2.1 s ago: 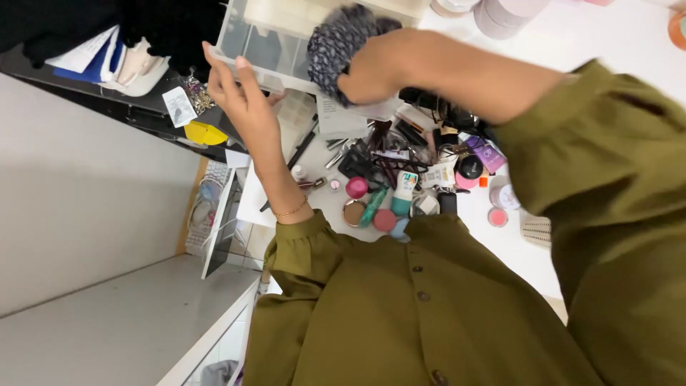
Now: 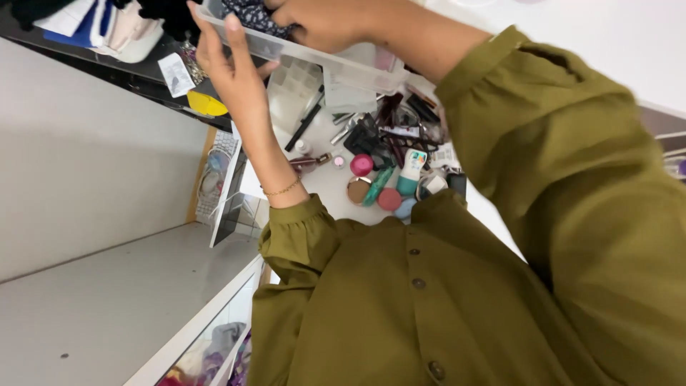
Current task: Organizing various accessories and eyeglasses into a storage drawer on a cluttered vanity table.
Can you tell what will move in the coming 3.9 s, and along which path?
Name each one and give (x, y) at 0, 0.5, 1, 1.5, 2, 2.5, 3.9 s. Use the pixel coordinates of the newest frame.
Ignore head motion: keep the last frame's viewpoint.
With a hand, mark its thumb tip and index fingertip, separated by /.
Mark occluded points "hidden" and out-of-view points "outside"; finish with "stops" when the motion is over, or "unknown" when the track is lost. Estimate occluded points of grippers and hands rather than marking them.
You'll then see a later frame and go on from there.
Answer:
dark floral patterned cloth: (253, 16) (328, 27) (422, 95) (477, 200) stops
left hand: (230, 24)/outside (225, 19)/outside (216, 44)/(185, 22) (344, 158)/(348, 146) (349, 145)/(355, 134) (347, 144)/(353, 134) (461, 99)/(455, 92)
right hand: (293, 37)/(284, 38) (379, 48)/(377, 38) (483, 95)/(465, 104) (490, 208)/(493, 211) (420, 173)/(427, 170) (395, 169)/(402, 159) (474, 119)/(489, 111)

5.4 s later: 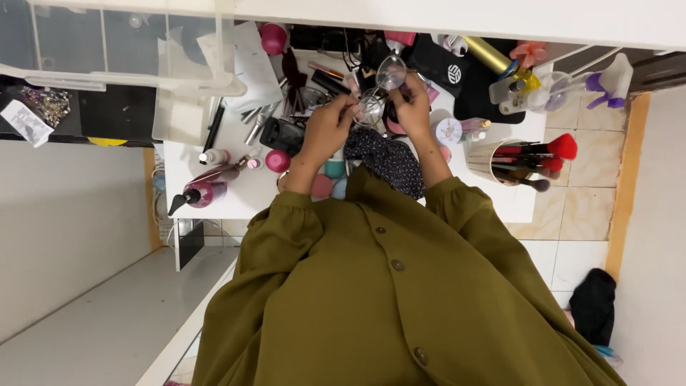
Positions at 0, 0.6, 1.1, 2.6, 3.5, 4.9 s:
round thin-framed eyeglasses: (382, 90) (384, 92) (263, 132) outside (8, 43) (21, 5)
left hand: (358, 106)/(357, 104) (354, 115)/(352, 111) (253, 183)/(249, 166) outside outside (274, 181)/(276, 172)
right hand: (390, 88)/(390, 67) (388, 122)/(378, 104) (296, 168)/(277, 144) (29, 35)/(25, 25) (49, 39)/(58, 37) (120, 92)/(70, 59)

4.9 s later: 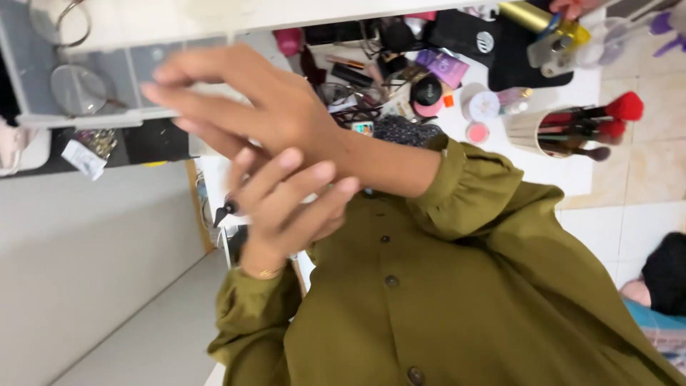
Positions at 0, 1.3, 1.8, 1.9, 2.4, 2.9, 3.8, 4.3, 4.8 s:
black thick-framed eyeglasses: hidden (395, 59) (394, 58) (395, 57) (394, 65) (406, 80) (423, 85) (416, 89) (421, 92)
left hand: (342, 185)/(345, 177) (392, 58)/(385, 53) (386, 53)/(378, 39) (386, 55)/(377, 41) (398, 84)/(384, 71) (406, 117)/(388, 98) (412, 126)/(397, 103) (387, 113)/(378, 90) (412, 135)/(397, 109)
right hand: (199, 120)/(156, 96) (397, 27)/(402, 23) (405, 41)/(403, 31) (403, 45)/(399, 37) (407, 75)/(403, 66) (428, 71)/(431, 53) (425, 77)/(420, 62) (440, 84)/(420, 58) (469, 85)/(436, 65)

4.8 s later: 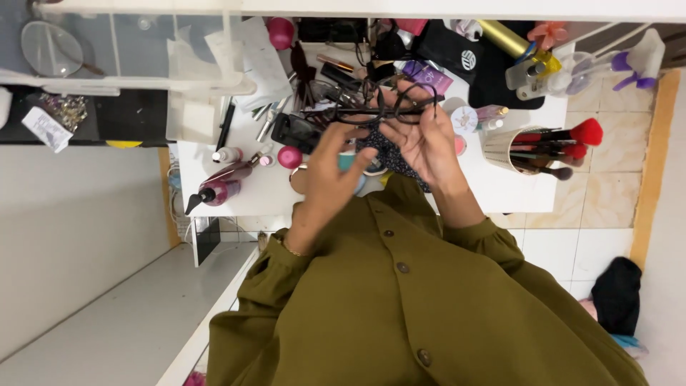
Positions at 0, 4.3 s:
black thick-framed eyeglasses: (386, 107) (47, 17)
left hand: (372, 148)/(360, 121) outside/(19, 24)
right hand: (431, 106)/(403, 83) (26, 3)/(33, 10)

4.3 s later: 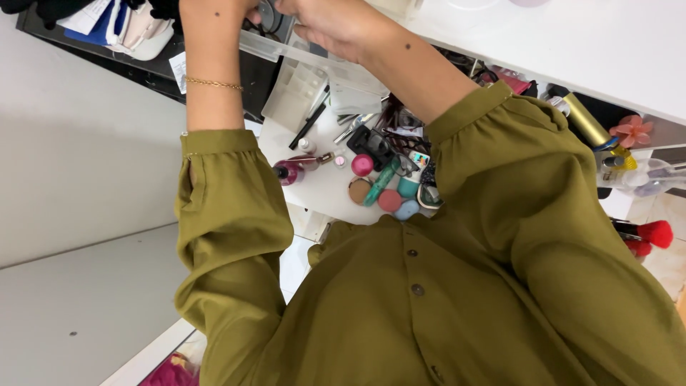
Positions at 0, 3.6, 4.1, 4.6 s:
black thick-framed eyeglasses: (268, 15) outside stops
left hand: outside/(247, 14) (380, 157)/(370, 104) (488, 197)/(503, 150) (437, 91)/(432, 89)
right hand: (277, 5)/(277, 11) (372, 110)/(380, 64) (522, 158)/(484, 127) (484, 163)/(464, 166)

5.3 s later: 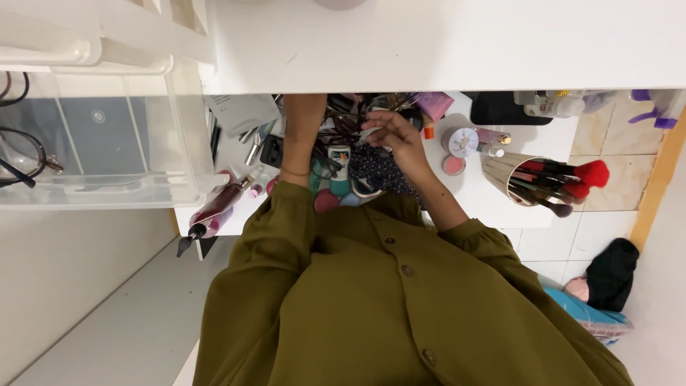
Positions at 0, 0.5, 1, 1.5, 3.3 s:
green-tinted sunglasses: hidden hidden (297, 97) (341, 121) (27, 217)
left hand: (320, 74)/(316, 65) (311, 75)/(299, 70) (271, 76)/(268, 72) (310, 87)/(312, 82) outside
right hand: (386, 138)/(371, 115) (385, 135)/(372, 118) (378, 131)/(369, 119) (370, 142)/(362, 129) (67, 207)/(50, 200)

